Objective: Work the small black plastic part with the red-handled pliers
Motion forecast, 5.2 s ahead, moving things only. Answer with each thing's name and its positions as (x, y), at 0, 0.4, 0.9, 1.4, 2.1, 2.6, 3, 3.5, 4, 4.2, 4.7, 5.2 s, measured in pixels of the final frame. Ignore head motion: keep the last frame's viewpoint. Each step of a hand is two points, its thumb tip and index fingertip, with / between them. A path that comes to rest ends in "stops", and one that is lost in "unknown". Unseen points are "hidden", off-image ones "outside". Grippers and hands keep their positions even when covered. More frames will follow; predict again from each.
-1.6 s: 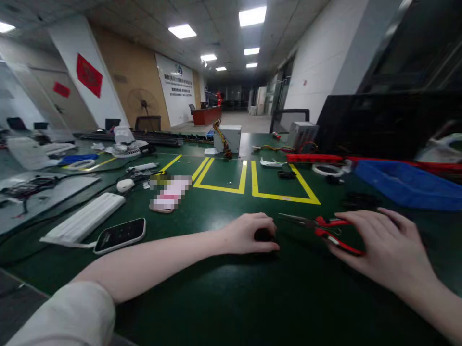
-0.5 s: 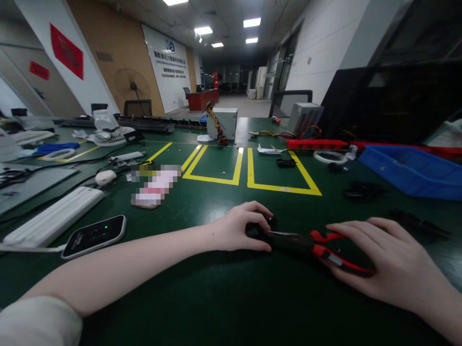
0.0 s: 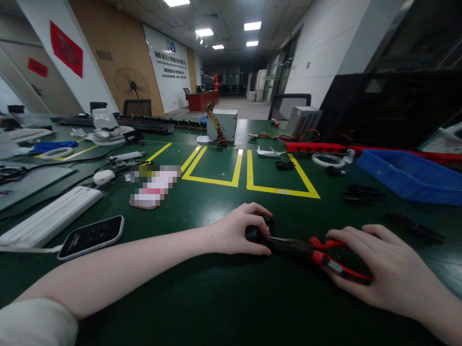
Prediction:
red-handled needle-nose pliers: (318, 251) (318, 251) (318, 255) (316, 256) (314, 257) (309, 257) (307, 256) (306, 256) (309, 257) (310, 258) (310, 258) (311, 264)
small black plastic part: (259, 232) (260, 234) (261, 240) (260, 238) (259, 243) (258, 242) (257, 242) (258, 242) (257, 242) (257, 243) (256, 242) (257, 250)
left hand: (270, 255)/(267, 241) (272, 262)/(271, 241) (276, 274)/(282, 220) (276, 271)/(278, 221) (281, 274)/(265, 235) (278, 271)/(264, 233) (275, 269)/(264, 233) (274, 265)/(266, 234) (278, 264)/(268, 237) (278, 265)/(267, 240) (276, 265)/(272, 236) (277, 279)/(275, 253)
right hand: (331, 259)/(324, 237) (331, 258)/(325, 237) (334, 259)/(324, 240) (331, 263)/(324, 240) (327, 265)/(314, 229) (320, 272)/(307, 249) (326, 277)/(309, 250) (320, 272)/(310, 244) (323, 270)/(317, 242) (324, 270)/(316, 241) (322, 274)/(312, 244) (324, 279)/(312, 248)

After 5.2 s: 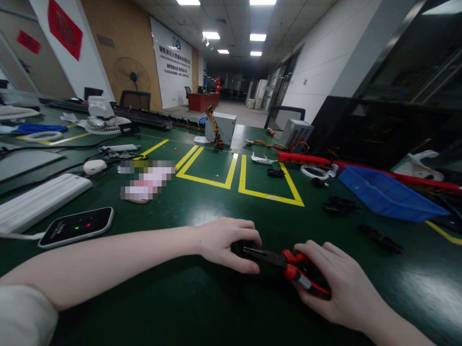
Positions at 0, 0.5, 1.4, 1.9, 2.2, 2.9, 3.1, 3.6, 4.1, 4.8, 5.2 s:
red-handled needle-nose pliers: (289, 264) (288, 264) (284, 261) (287, 261) (289, 260) (290, 257) (291, 257) (297, 251) (302, 249) stops
small black plastic part: (243, 248) (243, 248) (242, 240) (241, 245) (242, 247) (242, 244) (243, 244) (245, 238) (247, 241) stops
left hand: (258, 275)/(258, 252) (253, 271)/(260, 250) (252, 256)/(256, 256) (253, 265)/(258, 255) (254, 268)/(272, 246) (256, 273)/(255, 243) (256, 271)/(259, 239) (259, 261)/(252, 238) (256, 260)/(263, 238) (259, 257)/(263, 237) (259, 254)/(273, 235)
right hand: (300, 278)/(292, 250) (300, 277)/(291, 247) (296, 276)/(292, 250) (297, 276)/(294, 250) (299, 273)/(296, 248) (306, 264)/(297, 241) (308, 262)/(298, 241) (312, 259)/(304, 237) (320, 255)/(307, 233) (313, 258)/(308, 239) (309, 259)/(305, 240)

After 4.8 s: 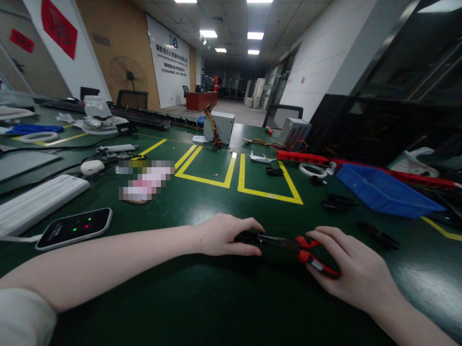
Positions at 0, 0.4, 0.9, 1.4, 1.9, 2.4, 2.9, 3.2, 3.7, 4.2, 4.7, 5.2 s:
left hand: (259, 255)/(263, 235) (260, 252)/(273, 233) (257, 254)/(275, 234) (256, 259)/(276, 235) (256, 252)/(275, 230) (258, 254)/(268, 237) (257, 257)/(267, 240) (256, 255)/(271, 237) (256, 252)/(269, 237) stops
right hand: (312, 255)/(307, 236) (309, 256)/(305, 238) (307, 258)/(301, 240) (308, 264)/(299, 242) (306, 261)/(299, 240) (305, 259)/(298, 240) (310, 258)/(302, 238) (308, 259)/(300, 239) (308, 259)/(300, 240) (307, 260)/(299, 238) (310, 256)/(304, 236) (311, 254)/(310, 235)

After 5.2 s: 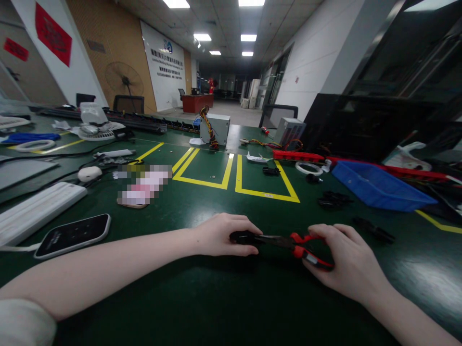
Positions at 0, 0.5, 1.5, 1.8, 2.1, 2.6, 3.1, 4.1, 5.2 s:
right hand: (309, 251)/(307, 233) (308, 252)/(306, 235) (305, 253)/(304, 234) (306, 254)/(302, 233) (305, 255)/(297, 235) (307, 252)/(301, 234) (305, 251)/(301, 232) (305, 247)/(301, 228) (308, 256)/(297, 237)

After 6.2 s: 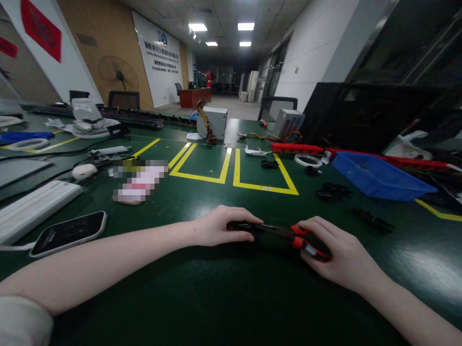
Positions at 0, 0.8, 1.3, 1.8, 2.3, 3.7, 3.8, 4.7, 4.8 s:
left hand: (252, 241)/(267, 224) (251, 241)/(261, 226) (251, 240)/(258, 227) (251, 239)/(258, 228) (250, 239)/(259, 227) (252, 241)/(265, 227) stops

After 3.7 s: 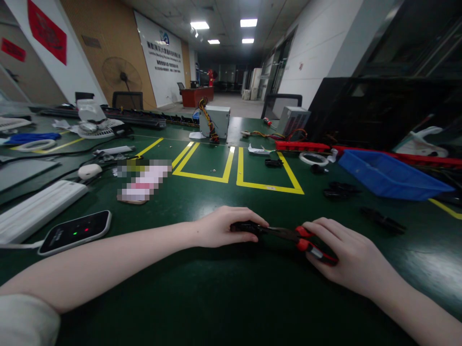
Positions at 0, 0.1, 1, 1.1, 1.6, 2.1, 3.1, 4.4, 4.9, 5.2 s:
small black plastic part: (245, 228) (245, 228) (247, 231) (247, 232) (251, 233) (253, 235) (247, 227) (246, 226) (246, 229) (245, 230)

